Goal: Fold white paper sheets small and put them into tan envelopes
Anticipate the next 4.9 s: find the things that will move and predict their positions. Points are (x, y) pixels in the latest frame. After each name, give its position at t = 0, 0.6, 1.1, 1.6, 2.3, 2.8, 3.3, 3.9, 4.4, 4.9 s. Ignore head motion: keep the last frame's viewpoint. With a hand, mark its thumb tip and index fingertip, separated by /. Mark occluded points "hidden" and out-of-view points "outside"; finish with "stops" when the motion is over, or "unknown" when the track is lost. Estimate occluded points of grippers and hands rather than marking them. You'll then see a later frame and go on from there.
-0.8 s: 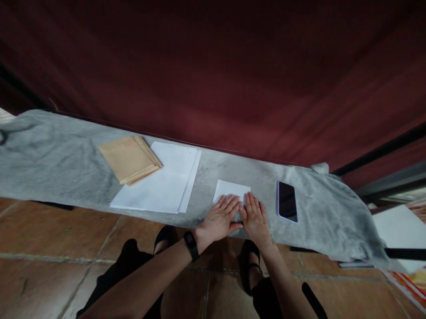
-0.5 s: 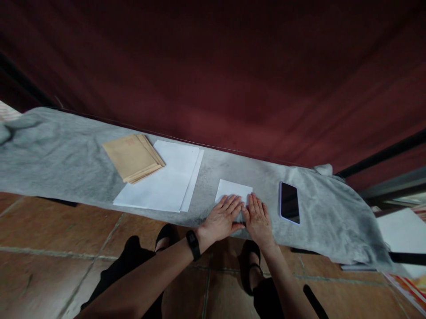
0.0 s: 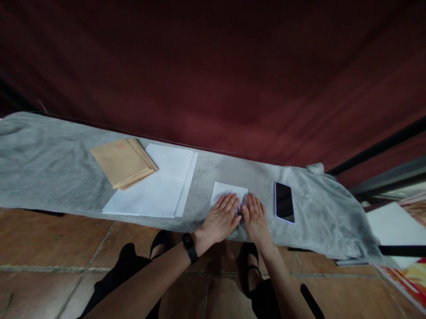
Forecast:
small folded white paper: (229, 197) (230, 196) (228, 197) (239, 184) (229, 201) stops
left hand: (240, 218)/(239, 201) (229, 202)/(231, 187) (221, 191)/(226, 182) (230, 185)/(233, 186) (218, 210)/(226, 210) (224, 211)/(229, 197) (229, 215)/(229, 196) (236, 219)/(239, 200) (236, 219)/(238, 201) (230, 206)/(228, 190)
right hand: (245, 210)/(247, 197) (237, 203)/(239, 191) (242, 201)/(243, 190) (254, 195)/(256, 182) (247, 209)/(237, 200) (227, 209)/(228, 196) (235, 209)/(240, 196) (235, 210)/(237, 197) (235, 210)/(237, 196) (237, 207)/(242, 195)

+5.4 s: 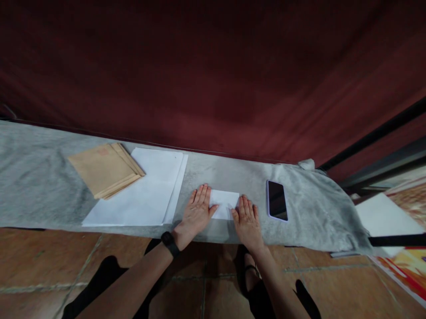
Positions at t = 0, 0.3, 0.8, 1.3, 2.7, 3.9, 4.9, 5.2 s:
small folded white paper: (222, 205) (222, 204) (220, 204) (221, 204) (221, 204) (221, 204) (223, 198) (224, 193)
left hand: (216, 205)/(210, 188) (213, 202)/(208, 187) (221, 214)/(227, 198) (215, 207)/(213, 192) (227, 225)/(228, 206) (219, 218)/(223, 208) (213, 194)/(213, 189) (209, 198)/(208, 188)
right hand: (234, 212)/(240, 198) (233, 213)/(240, 199) (223, 214)/(226, 200) (229, 210)/(233, 196) (227, 215)/(229, 200) (238, 211)/(242, 197) (240, 203)/(237, 208) (241, 200)/(237, 203)

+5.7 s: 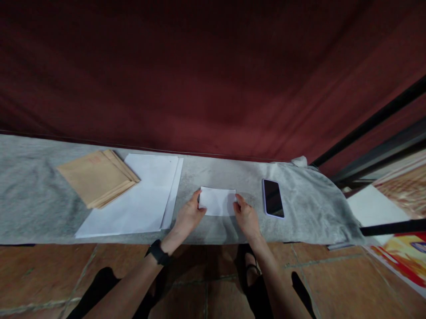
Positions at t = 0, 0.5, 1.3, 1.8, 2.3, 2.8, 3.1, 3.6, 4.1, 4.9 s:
left hand: (202, 209)/(201, 193) (202, 208)/(202, 200) (225, 207)/(222, 193) (223, 207)/(221, 193) (216, 208)/(219, 192) (218, 207)/(211, 191) (221, 210)/(212, 193) (220, 210)/(211, 193) (215, 207)/(209, 192) (208, 206)/(200, 191)
right hand: (237, 205)/(236, 197) (236, 205)/(234, 199) (236, 206)/(234, 198) (233, 202)/(231, 196) (223, 206)/(226, 194) (228, 208)/(233, 194) (230, 208)/(234, 194) (230, 206)/(233, 193) (222, 210)/(226, 196) (228, 211)/(235, 196)

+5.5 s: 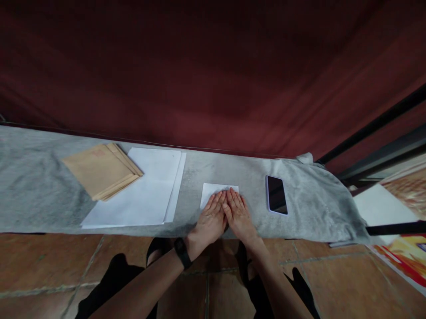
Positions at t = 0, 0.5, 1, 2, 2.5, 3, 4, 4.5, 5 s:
left hand: (224, 215)/(229, 197) (225, 218)/(231, 199) (227, 218)/(226, 200) (220, 212)/(213, 191) (224, 212)/(227, 195) (225, 207)/(227, 191) (217, 201)/(210, 185) (216, 202)/(210, 185) (221, 218)/(225, 201)
right hand: (225, 206)/(227, 192) (226, 208)/(228, 194) (230, 209)/(234, 193) (231, 206)/(236, 192) (225, 203)/(226, 191) (226, 200)/(229, 188) (235, 202)/(239, 189) (239, 202)/(242, 189) (224, 212)/(225, 198)

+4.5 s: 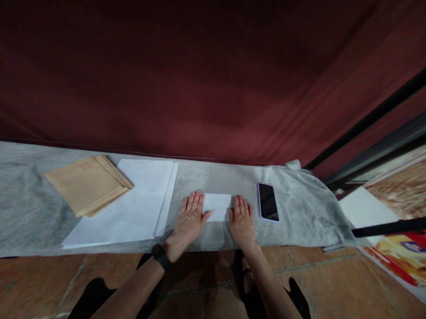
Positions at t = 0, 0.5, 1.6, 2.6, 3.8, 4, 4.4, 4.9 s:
left hand: (209, 212)/(203, 196) (214, 230)/(218, 211) (222, 238)/(220, 217) (222, 238)/(221, 216) (222, 237)/(220, 216) (222, 236)/(221, 216) (222, 238)/(220, 217) (219, 232)/(218, 214)
right hand: (232, 211)/(235, 198) (217, 223)/(218, 208) (222, 225)/(226, 207) unknown

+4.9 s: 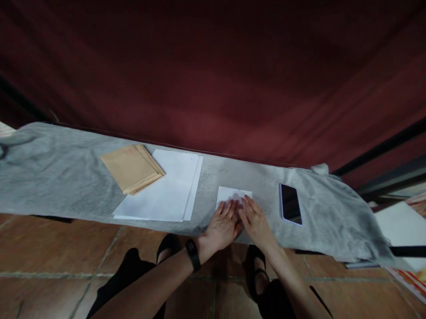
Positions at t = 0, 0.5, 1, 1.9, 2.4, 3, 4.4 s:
left hand: (241, 224)/(240, 208) (233, 206)/(234, 192) (226, 195)/(229, 187) (222, 209)/(229, 209) (232, 214)/(236, 205) (239, 214)/(243, 199) (228, 207)/(224, 192)
right hand: (243, 212)/(242, 199) (237, 205)/(240, 193) (250, 199)/(247, 189) (252, 214)/(246, 215) (251, 207)/(244, 202) (241, 210)/(243, 197) (246, 211)/(252, 197)

